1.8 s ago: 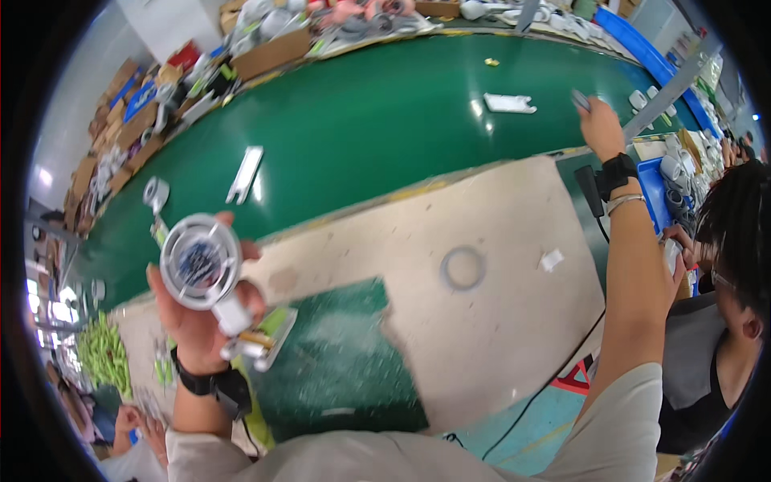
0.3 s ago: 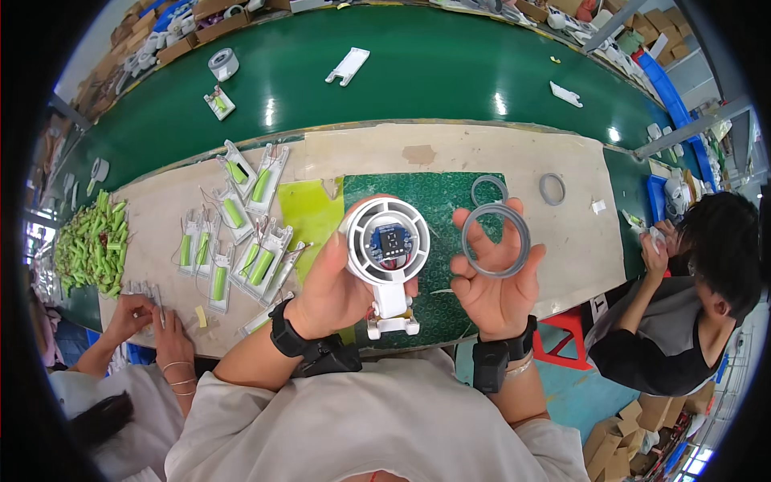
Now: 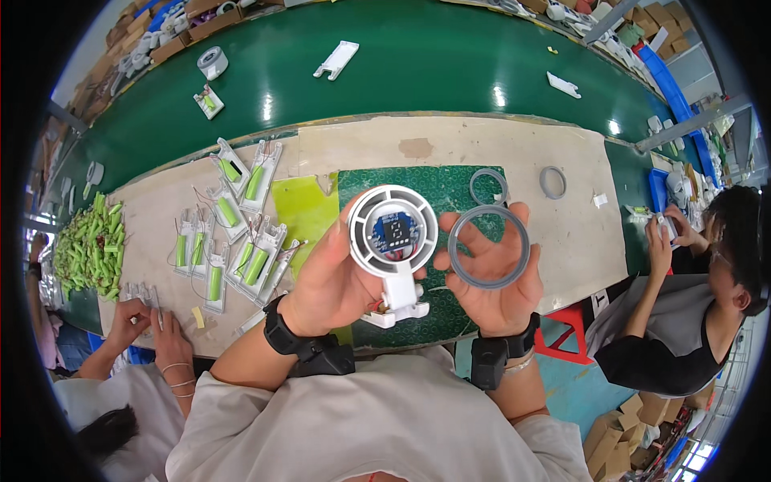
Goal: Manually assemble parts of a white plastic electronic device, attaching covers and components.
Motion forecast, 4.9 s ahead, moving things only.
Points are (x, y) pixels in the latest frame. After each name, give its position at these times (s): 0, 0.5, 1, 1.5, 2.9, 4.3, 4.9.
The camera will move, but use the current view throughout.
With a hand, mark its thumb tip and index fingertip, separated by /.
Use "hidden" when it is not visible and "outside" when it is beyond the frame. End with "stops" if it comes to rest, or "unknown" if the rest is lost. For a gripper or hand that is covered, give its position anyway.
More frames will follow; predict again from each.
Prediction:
white handheld fan body: (394, 241) (409, 242) (406, 229) (408, 232) (412, 248) (405, 275) (418, 283)
gray plastic cover ring: (488, 247) (499, 259) (496, 268) (511, 270) (427, 259) (418, 289) (424, 283)
left hand: (322, 215)/(391, 190) (351, 212)/(405, 194) (355, 200)/(399, 181) (345, 192)/(410, 190) (378, 239)/(411, 185) (427, 336)/(411, 214) (385, 215)/(419, 222)
right hand: (544, 241)/(511, 186) (528, 288)/(530, 203) (531, 308)/(534, 217) (567, 304)/(559, 260) (408, 292)/(441, 225) (416, 341)/(448, 221) (396, 336)/(431, 225)

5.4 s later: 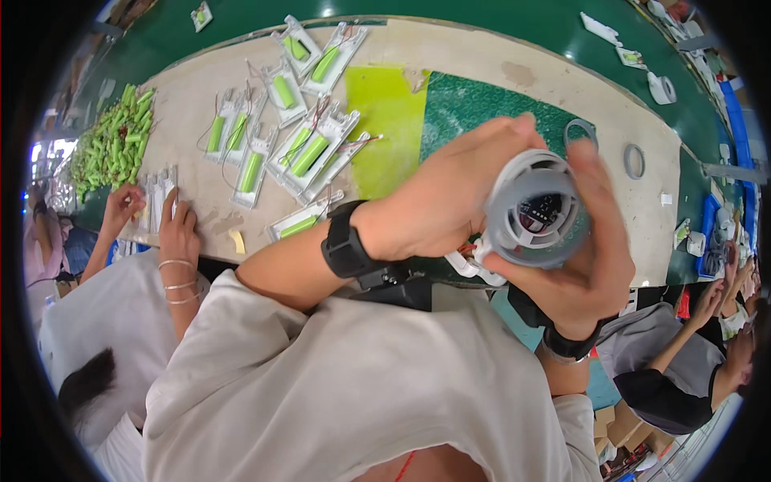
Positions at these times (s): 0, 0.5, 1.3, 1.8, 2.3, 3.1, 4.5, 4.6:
white handheld fan body: (530, 207) (531, 197) (509, 199) (507, 261) (498, 49) (533, 70) hidden hidden
white handheld fan body: (659, 87) (659, 87) (659, 87) (659, 87) (659, 87) (659, 87) (627, 52) (622, 57)
gray plastic cover ring: (537, 219) (539, 242) (521, 216) (518, 314) (505, 14) (543, 53) hidden hidden
left hand: (513, 115)/(547, 150) (516, 94)/(551, 134) (547, 220)/(548, 131) (534, 321)/(590, 252) outside/(539, 10) outside/(556, 29) outside outside
right hand: (484, 259)/(571, 163) (475, 263)/(623, 205) (496, 256)/(572, 142) (638, 213)/(545, 153) (638, 128)/(592, 102) (586, 23)/(567, 16) (611, 69)/(629, 47) (604, 68)/(627, 58)

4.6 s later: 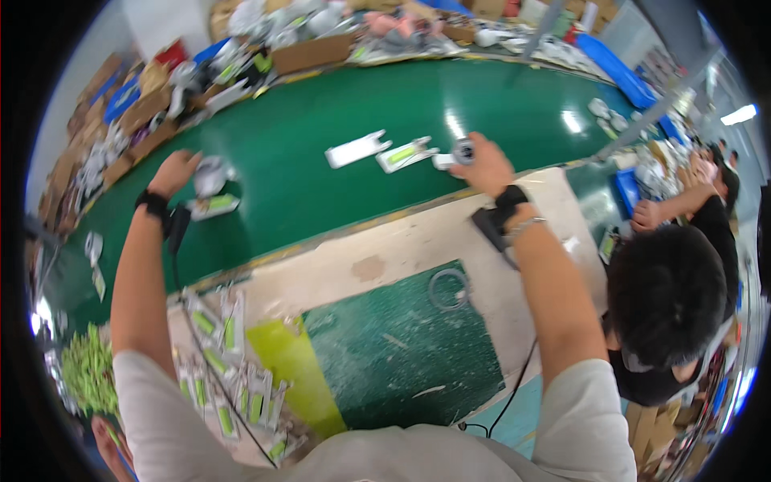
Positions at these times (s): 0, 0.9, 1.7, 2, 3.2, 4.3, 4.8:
white handheld fan body: (459, 154) (372, 176) stops
left hand: (200, 157)/(191, 161) (351, 334)/(347, 285) (347, 331)/(347, 281) stops
right hand: (453, 168)/(471, 136) (475, 353)/(490, 341) (475, 354)/(493, 342) stops

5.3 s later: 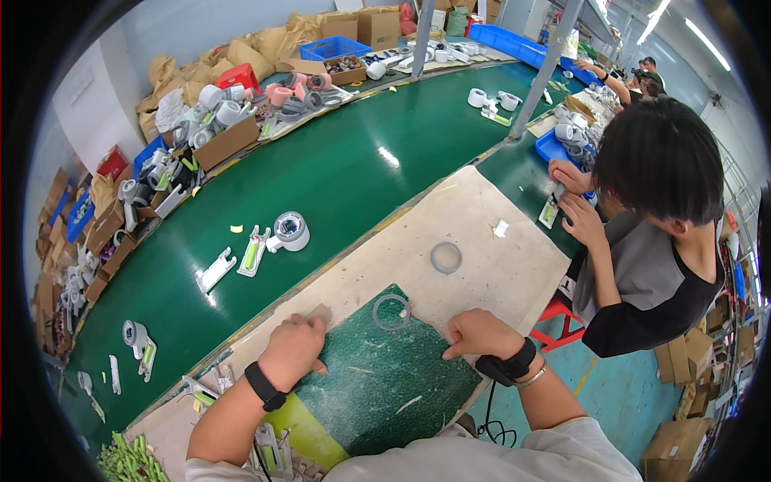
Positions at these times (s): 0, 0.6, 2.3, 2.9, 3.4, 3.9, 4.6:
white handheld fan body: (560, 195) (560, 195) hidden hidden (560, 196) (532, 184) (384, 351)
gray plastic cover ring: hidden hidden hidden hidden (565, 189) (539, 178) (397, 340)
right hand: (446, 359)/(462, 341) (446, 360)/(462, 343) (453, 334)/(466, 320) (439, 343)/(458, 330) (551, 203)/(563, 195) (527, 195)/(539, 164) (406, 378)/(372, 321)

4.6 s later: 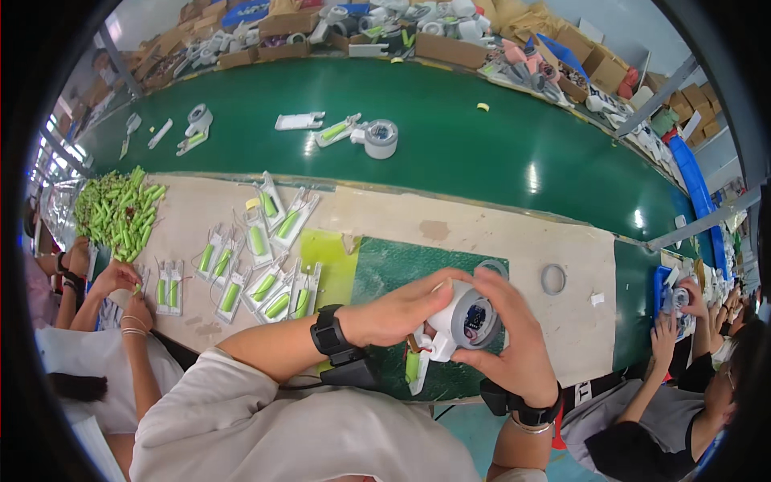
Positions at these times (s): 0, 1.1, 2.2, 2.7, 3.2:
white handheld fan body: (460, 319) (448, 317) (443, 307) (431, 307) (419, 369)
gray plastic cover ring: (477, 319) (435, 354) (419, 339) (424, 322) (396, 391)
left hand: (449, 276)/(472, 283) (413, 283)/(474, 281) (411, 275)/(461, 265) (443, 340)/(448, 273) (431, 394)/(453, 322)
right hand: (452, 360)/(482, 284) (417, 364)/(495, 339) (433, 348)/(479, 314) (428, 353)/(468, 294) (505, 327)/(435, 310)

